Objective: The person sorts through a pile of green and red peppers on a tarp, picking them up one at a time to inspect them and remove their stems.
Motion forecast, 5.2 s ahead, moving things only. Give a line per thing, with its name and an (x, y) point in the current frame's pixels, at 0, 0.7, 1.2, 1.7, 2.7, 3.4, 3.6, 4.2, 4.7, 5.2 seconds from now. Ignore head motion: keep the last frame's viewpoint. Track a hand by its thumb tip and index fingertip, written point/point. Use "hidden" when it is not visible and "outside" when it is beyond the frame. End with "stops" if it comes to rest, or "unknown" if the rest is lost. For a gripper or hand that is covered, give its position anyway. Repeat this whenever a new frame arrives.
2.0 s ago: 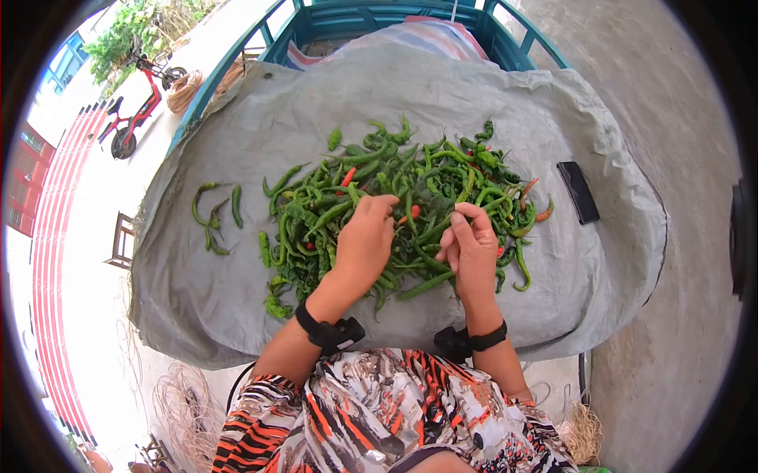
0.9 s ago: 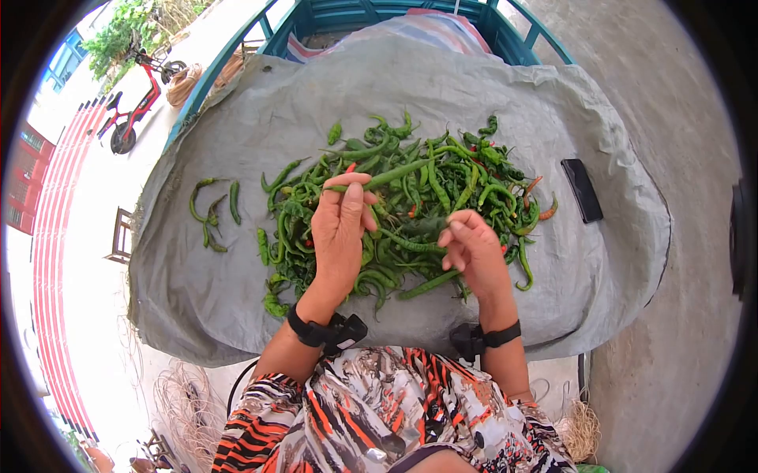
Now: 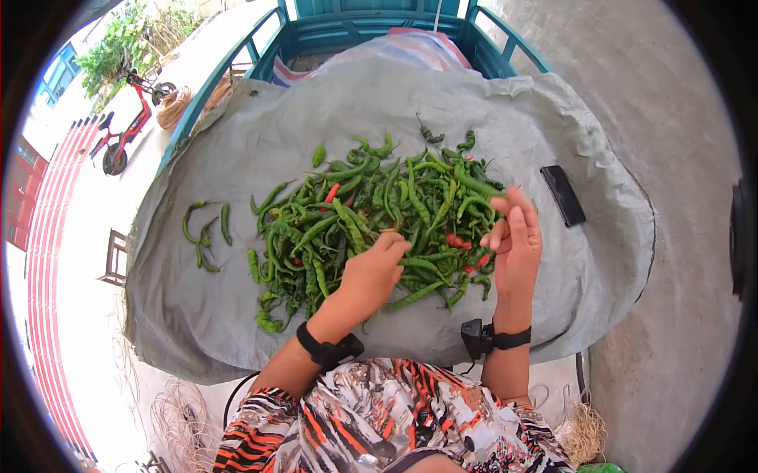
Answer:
long curved green pepper: (420, 264) (417, 243) (445, 192) (443, 171) hidden hidden hidden hidden hidden hidden
wrinkled green pepper: hidden hidden hidden hidden (414, 207) (399, 244) (394, 242) (402, 254) (417, 251) hidden
left hand: (398, 266)/(404, 243) (393, 255)/(392, 237) (358, 195)/(354, 166) (395, 162)/(372, 141) (403, 225)/(396, 206) (388, 228)/(391, 216) (379, 220)/(385, 206) (376, 239)/(382, 216) (394, 260)/(395, 235) (371, 240)/(369, 224)
right hand: (515, 210)/(507, 191) (444, 256)/(435, 239) (471, 221)/(475, 192) (452, 241)/(451, 220) (440, 243)/(433, 235) (409, 258)/(419, 236) (395, 270)/(408, 235) (417, 256)/(414, 243) (444, 239)/(436, 234) (439, 239)/(436, 223)

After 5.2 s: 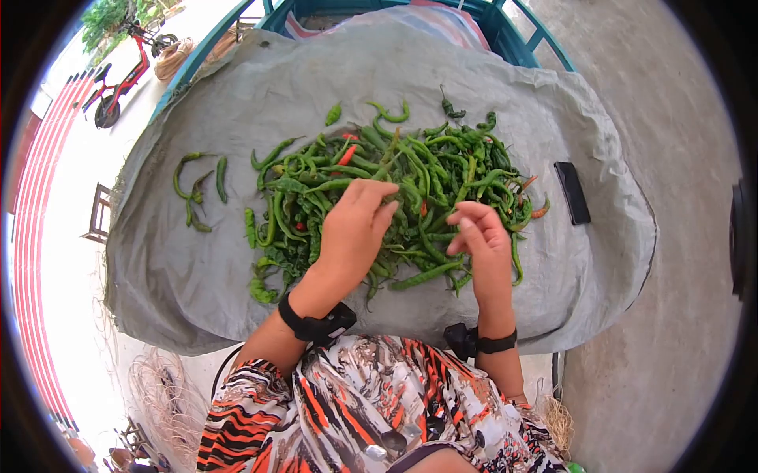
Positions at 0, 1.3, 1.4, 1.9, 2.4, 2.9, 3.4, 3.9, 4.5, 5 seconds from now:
curled dark green pepper: hidden (400, 223) (401, 223) (418, 229) (490, 130) (475, 105) stops
stubby green pepper: hidden hidden hidden hidden (399, 203) (420, 213) (509, 125) hidden hidden hidden
short light green pepper: hidden hidden hidden hidden hidden hidden hidden hidden (420, 211) (408, 224)
left hand: (393, 211)/(393, 193) (391, 219)/(397, 209) (391, 215)/(396, 208) (399, 214)/(400, 202) (389, 219)/(404, 202) (408, 221)/(411, 202) (403, 206)/(413, 179) (419, 212)/(417, 184) (409, 222)/(422, 201) (380, 202)/(387, 186)
right hand: (466, 219)/(462, 202) (435, 242)/(431, 228) (431, 241)/(429, 224) (413, 247)/(418, 227) (500, 196)/(493, 179) (433, 233)/(423, 236) (504, 190)/(494, 171) (436, 238)/(430, 218) (426, 223)/(430, 208) (417, 237)/(424, 221)

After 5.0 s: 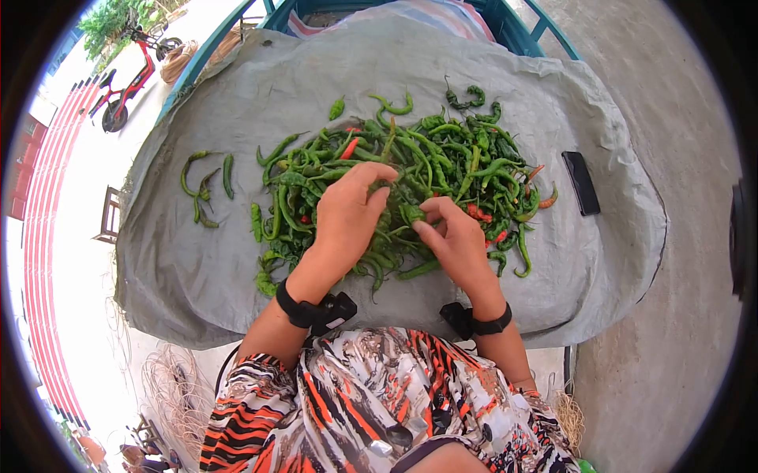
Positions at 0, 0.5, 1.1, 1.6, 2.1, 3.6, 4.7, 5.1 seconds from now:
short light green pepper: (411, 214) (467, 144) hidden hidden hidden hidden hidden hidden
thick dark green pepper: (385, 187) (381, 185) (398, 192) (442, 140) hidden hidden hidden hidden
bumpy light green pepper: hidden (382, 207) (397, 212) (400, 195) (402, 192) (457, 96) stops
arched green pepper: hidden hidden hidden hidden hidden hidden (453, 191) (490, 149)
left hand: (382, 193)/(388, 176) (355, 180)/(357, 166) (359, 178)/(359, 167) (355, 184)/(356, 170) (355, 186)/(356, 172) (415, 242)/(413, 238) (376, 189)/(386, 167) (361, 177)/(369, 162)
right hand: (420, 228)/(427, 211) (473, 190)/(470, 176) (425, 217)/(421, 214) (487, 176)/(471, 165) (479, 198)/(460, 193) (460, 205)/(443, 201) (493, 193)/(483, 181) (496, 198)/(499, 176)

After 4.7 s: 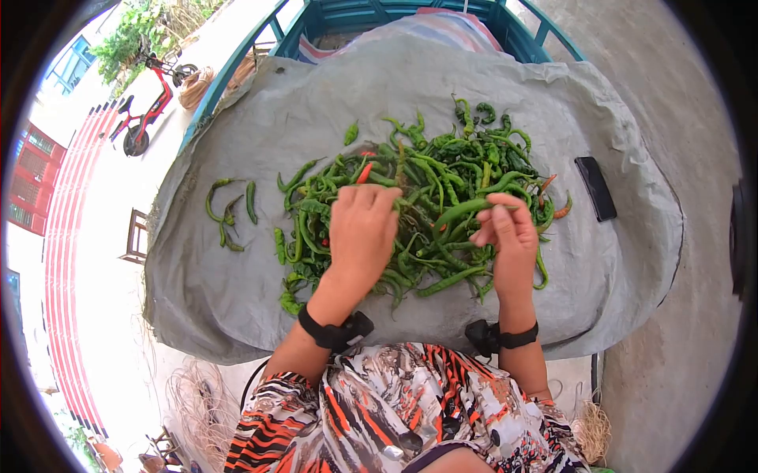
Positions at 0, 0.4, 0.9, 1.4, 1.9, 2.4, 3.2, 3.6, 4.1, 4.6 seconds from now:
arched green pepper: (462, 210) (496, 166) (498, 170) (498, 170) (498, 170) (498, 170) (498, 170) hidden hidden hidden
slender green pepper: hidden (397, 192) (439, 222) hidden hidden hidden hidden hidden hidden hidden
small thin green pepper: hidden hidden hidden (400, 191) (424, 224) hidden hidden hidden hidden hidden
short green pepper: hidden hidden hidden hidden hidden (389, 178) (445, 236) (519, 137) hidden hidden
small bright green pepper: hidden hidden hidden hidden hidden hidden hidden (398, 179) (455, 216) (540, 158)
left hand: (389, 213)/(396, 191) (374, 202)/(380, 188) (394, 211)/(399, 199) (392, 204)/(397, 195) (420, 233)/(420, 220) (386, 188)/(392, 177) (436, 242)/(436, 225) (405, 202)/(408, 183) (432, 229)/(438, 226) (407, 198)/(407, 181)
right hand: (500, 210)/(491, 198) (505, 214)/(507, 191) (473, 225)/(460, 213) (483, 218)/(488, 194) (457, 222)/(445, 211) (522, 205)/(506, 182) (468, 222)/(454, 220) (527, 196)/(515, 175) (468, 218)/(454, 207) (527, 195)/(520, 174)

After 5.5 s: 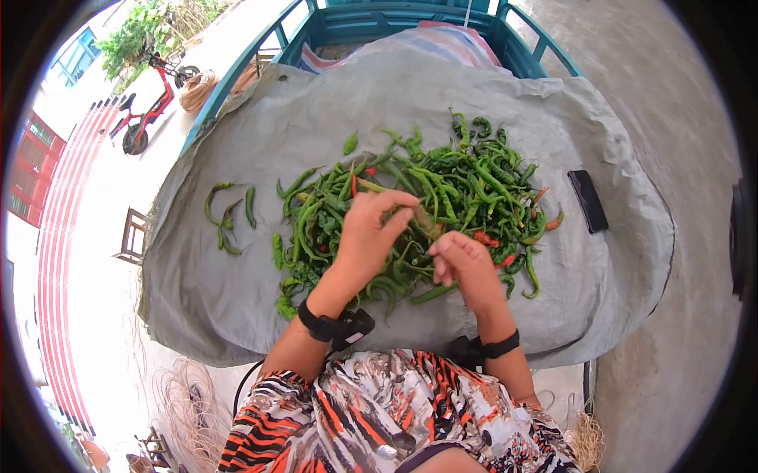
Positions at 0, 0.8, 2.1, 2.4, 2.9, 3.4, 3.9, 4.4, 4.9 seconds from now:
yellowish green pepper: (415, 210) (485, 162) stops
plump dark green pepper: hidden hidden (454, 223) (463, 241) hidden hidden hidden hidden hidden
long green pepper: hidden hidden hidden (421, 214) (445, 225) (500, 165) (532, 163) stops
long tapered green pepper: hidden hidden hidden hidden hidden hidden (394, 219) (437, 227) (461, 172)
left hand: (403, 215)/(408, 199) (348, 216)/(352, 199) (413, 244)/(412, 199) (418, 241)/(419, 211) (424, 240)/(425, 222) (365, 221)/(373, 197) (387, 229)/(390, 213) (386, 229)/(380, 191) (377, 214)/(373, 195)
right hand: (444, 241)/(432, 252) (459, 244)/(446, 238) (493, 227)/(482, 216) (494, 225)/(483, 222) (475, 227)/(466, 213) (514, 212)/(494, 199) (432, 247)/(423, 235) (493, 223)/(478, 216) (466, 234)/(459, 216)

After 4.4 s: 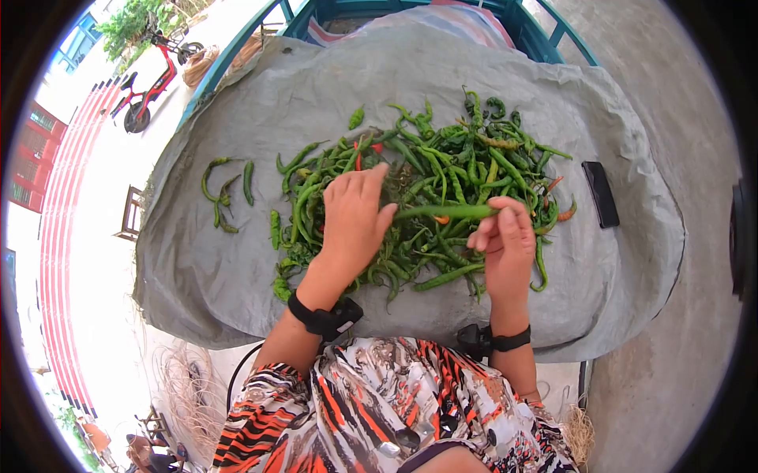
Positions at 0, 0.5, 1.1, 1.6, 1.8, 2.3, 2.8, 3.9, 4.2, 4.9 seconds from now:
long tapered green pepper: (448, 212) (477, 154) (477, 154) (477, 154) (477, 154) (477, 154) (477, 154) (477, 154) hidden hidden
small bent dark pepper: hidden (379, 185) (427, 222) (434, 174) (436, 155) (441, 110) stops
long wrinkled dark pepper: hidden hidden hidden (394, 188) (396, 184) (401, 200) (439, 115) hidden hidden hidden
broad green pepper: hidden hidden hidden hidden hidden hidden (378, 194) (466, 185) (466, 155) (466, 155)
crumpled green pepper: hidden hidden hidden hidden hidden hidden hidden (353, 215) (360, 224) (406, 248)
left hand: (392, 210)/(387, 169) (382, 194)/(379, 174) (424, 234)/(421, 215) (392, 215)/(406, 198) (389, 194)/(390, 177) (396, 201)/(396, 181) (389, 221)/(384, 188) (340, 214)/(359, 195) (343, 218)/(359, 204) (388, 254)/(394, 232)
right hand: (508, 212)/(492, 202) (478, 220)/(471, 201) (454, 222)/(447, 223) (479, 216)/(470, 204) (469, 219)/(459, 208) (436, 229)/(430, 222) (478, 196)/(477, 173) (498, 201)/(490, 189) (449, 230)/(440, 219) (429, 240)/(418, 233)

